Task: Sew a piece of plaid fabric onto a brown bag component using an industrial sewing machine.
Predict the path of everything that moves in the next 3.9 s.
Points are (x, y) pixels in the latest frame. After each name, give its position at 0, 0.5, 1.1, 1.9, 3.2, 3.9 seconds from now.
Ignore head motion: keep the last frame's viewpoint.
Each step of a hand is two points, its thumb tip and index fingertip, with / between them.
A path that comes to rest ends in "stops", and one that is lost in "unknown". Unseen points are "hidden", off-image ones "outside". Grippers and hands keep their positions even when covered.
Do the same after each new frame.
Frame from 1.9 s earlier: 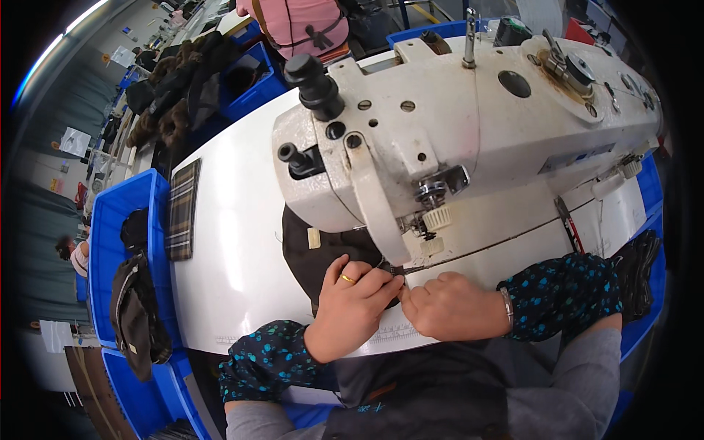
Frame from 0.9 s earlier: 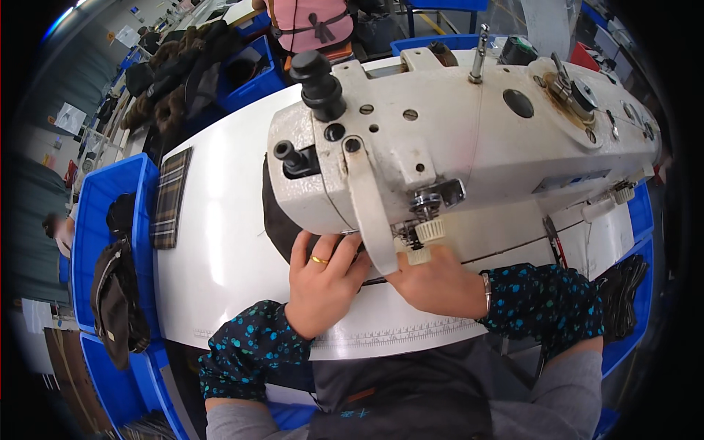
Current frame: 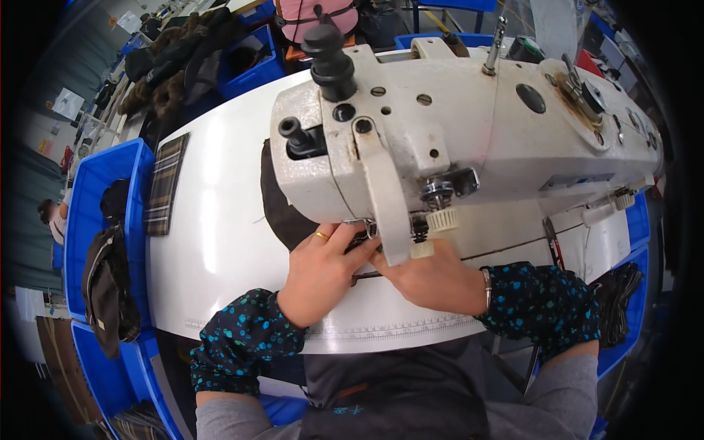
brown bag panel with label: (286, 214) (282, 222) (277, 241) (272, 240) (276, 248) (278, 253)
left hand: (350, 264)/(372, 238) (351, 256)/(368, 229) (368, 258)/(370, 235) (344, 256)/(365, 233) (349, 269)/(365, 238) (360, 270)/(370, 251)
right hand: (397, 271)/(376, 251) (399, 260)/(390, 249) (398, 255)/(378, 239) (383, 282)/(380, 268) (381, 297)/(385, 282) (390, 297)/(384, 286)

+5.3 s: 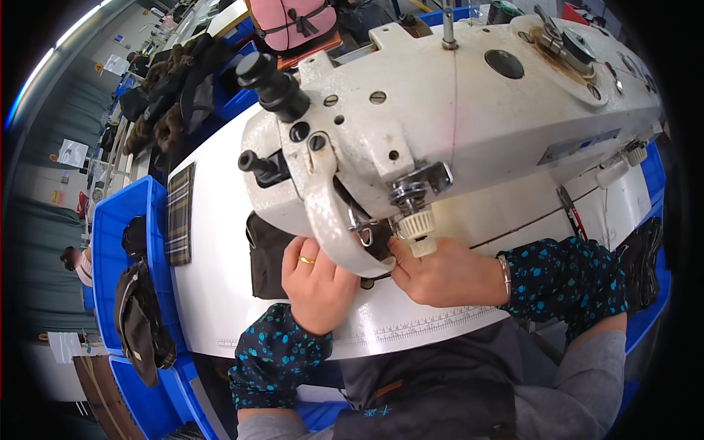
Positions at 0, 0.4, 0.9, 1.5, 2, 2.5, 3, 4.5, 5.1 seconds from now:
brown bag panel with label: (277, 255) (281, 256) (286, 255) (290, 255) (286, 244) (289, 255) (286, 251) (275, 229) (345, 313)
left hand: (344, 258)/(352, 226) (355, 249)/(359, 223) (365, 262)/(377, 245) (372, 260)/(389, 242) (367, 256)/(377, 234) (368, 267)/(386, 245) (367, 269)/(389, 249) (352, 243)/(361, 226) (358, 250)/(361, 238)
right hand: (406, 274)/(412, 270) (406, 275)/(411, 271) (409, 278)/(412, 273) (412, 284)/(403, 269) (418, 278)/(400, 256) (415, 290)/(405, 273) (415, 291)/(404, 273) (419, 267)/(393, 242) (399, 278)/(390, 268)

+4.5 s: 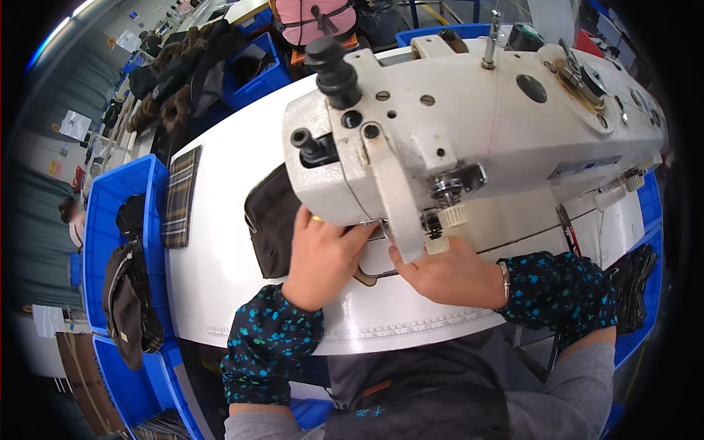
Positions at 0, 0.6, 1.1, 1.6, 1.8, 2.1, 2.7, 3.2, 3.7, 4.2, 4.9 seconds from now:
brown bag panel with label: (280, 220) (344, 310) (330, 282) (335, 286) (338, 290) (355, 306) (336, 275) (335, 274) (341, 289) (340, 274) (332, 258)
left hand: (356, 241)/(366, 224) (362, 248)/(365, 236) (373, 255)/(384, 236) (378, 256)/(380, 248) (380, 256)/(378, 253) (382, 251)/(377, 239) (373, 315)/(381, 262) (372, 305)/(385, 274) (307, 292)/(285, 257) (374, 321)/(390, 288) (378, 308)/(397, 276)
right hand: (420, 270)/(397, 243) (399, 279)/(392, 268) (401, 291)/(395, 275) (405, 291)/(401, 280) (410, 291)/(404, 277) (410, 276)/(412, 269) (406, 300)/(398, 278) (406, 315)/(398, 299) (412, 324)/(411, 309) (411, 332)/(419, 320) (412, 325)/(417, 309)

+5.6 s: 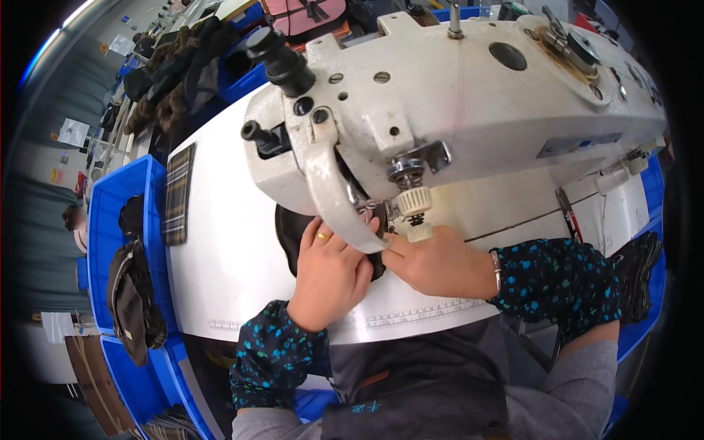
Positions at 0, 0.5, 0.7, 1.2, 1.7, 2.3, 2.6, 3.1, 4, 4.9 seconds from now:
brown bag panel with label: (308, 229) (316, 233) (315, 232) (306, 225) (290, 208) (295, 237) (361, 279) (643, 306) (626, 303) (626, 303)
plaid fabric piece: (178, 195) (178, 195) (178, 195) (178, 195) (178, 195) (178, 195) (178, 195) (178, 195) (178, 195) (267, 277)
left hand: (361, 258)/(373, 224) (358, 276)/(366, 260) (363, 278)/(372, 262) (362, 268)/(377, 245) (344, 226)/(356, 215) (343, 286)/(353, 264) (424, 344)/(436, 335) (395, 320)/(398, 313) (273, 252)/(269, 238) (325, 273)/(328, 261)
right hand: (401, 265)/(402, 259) (401, 280)/(400, 273) (400, 283)/(397, 271) (402, 270)/(405, 263) (408, 246)/(417, 246) (365, 251)/(372, 237) (401, 311)/(386, 288) (644, 302)/(652, 285) (597, 296)/(600, 293) (396, 336)/(386, 308)

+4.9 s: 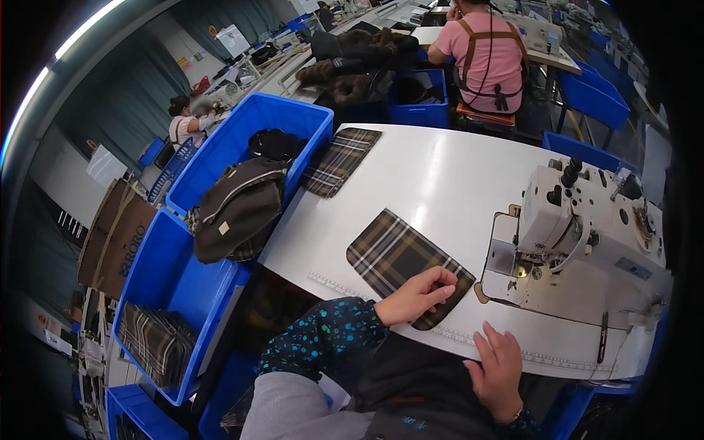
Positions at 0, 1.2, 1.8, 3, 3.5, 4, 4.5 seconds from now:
plaid fabric piece: (407, 267) (445, 272) (449, 271) (449, 271) (478, 331) (488, 326) (482, 334)
brown bag panel with label: (236, 214) (334, 290) (412, 403) (410, 265) (433, 286) (439, 296) (441, 298)
left hand: (452, 290)/(453, 284) (323, 288)/(322, 272) (423, 394)/(438, 383) (328, 284)/(339, 268) (474, 269)/(465, 242) (495, 284)/(490, 262) (490, 277)/(486, 262)
right hand: (464, 365)/(477, 338) (474, 319)/(480, 297) (435, 391)/(440, 390) (488, 325)/(486, 313) (487, 334)/(485, 323) (486, 344)/(485, 331) (494, 331)/(498, 318)

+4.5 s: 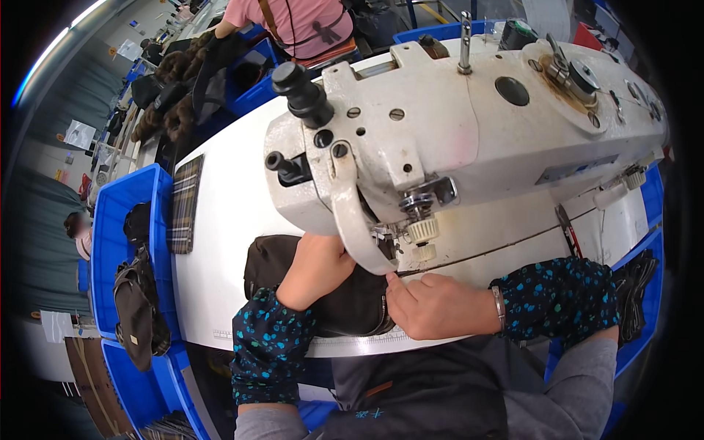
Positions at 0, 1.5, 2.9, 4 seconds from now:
plaid fabric piece: (385, 324) (391, 284) (377, 327) (377, 334)
left hand: (371, 245)/(359, 231) (367, 229)/(355, 228) (362, 231)/(361, 220) (369, 243)/(370, 233)
right hand: (407, 305)/(404, 289) (388, 338)/(366, 322) (396, 309)/(384, 299) (405, 317)/(401, 307)

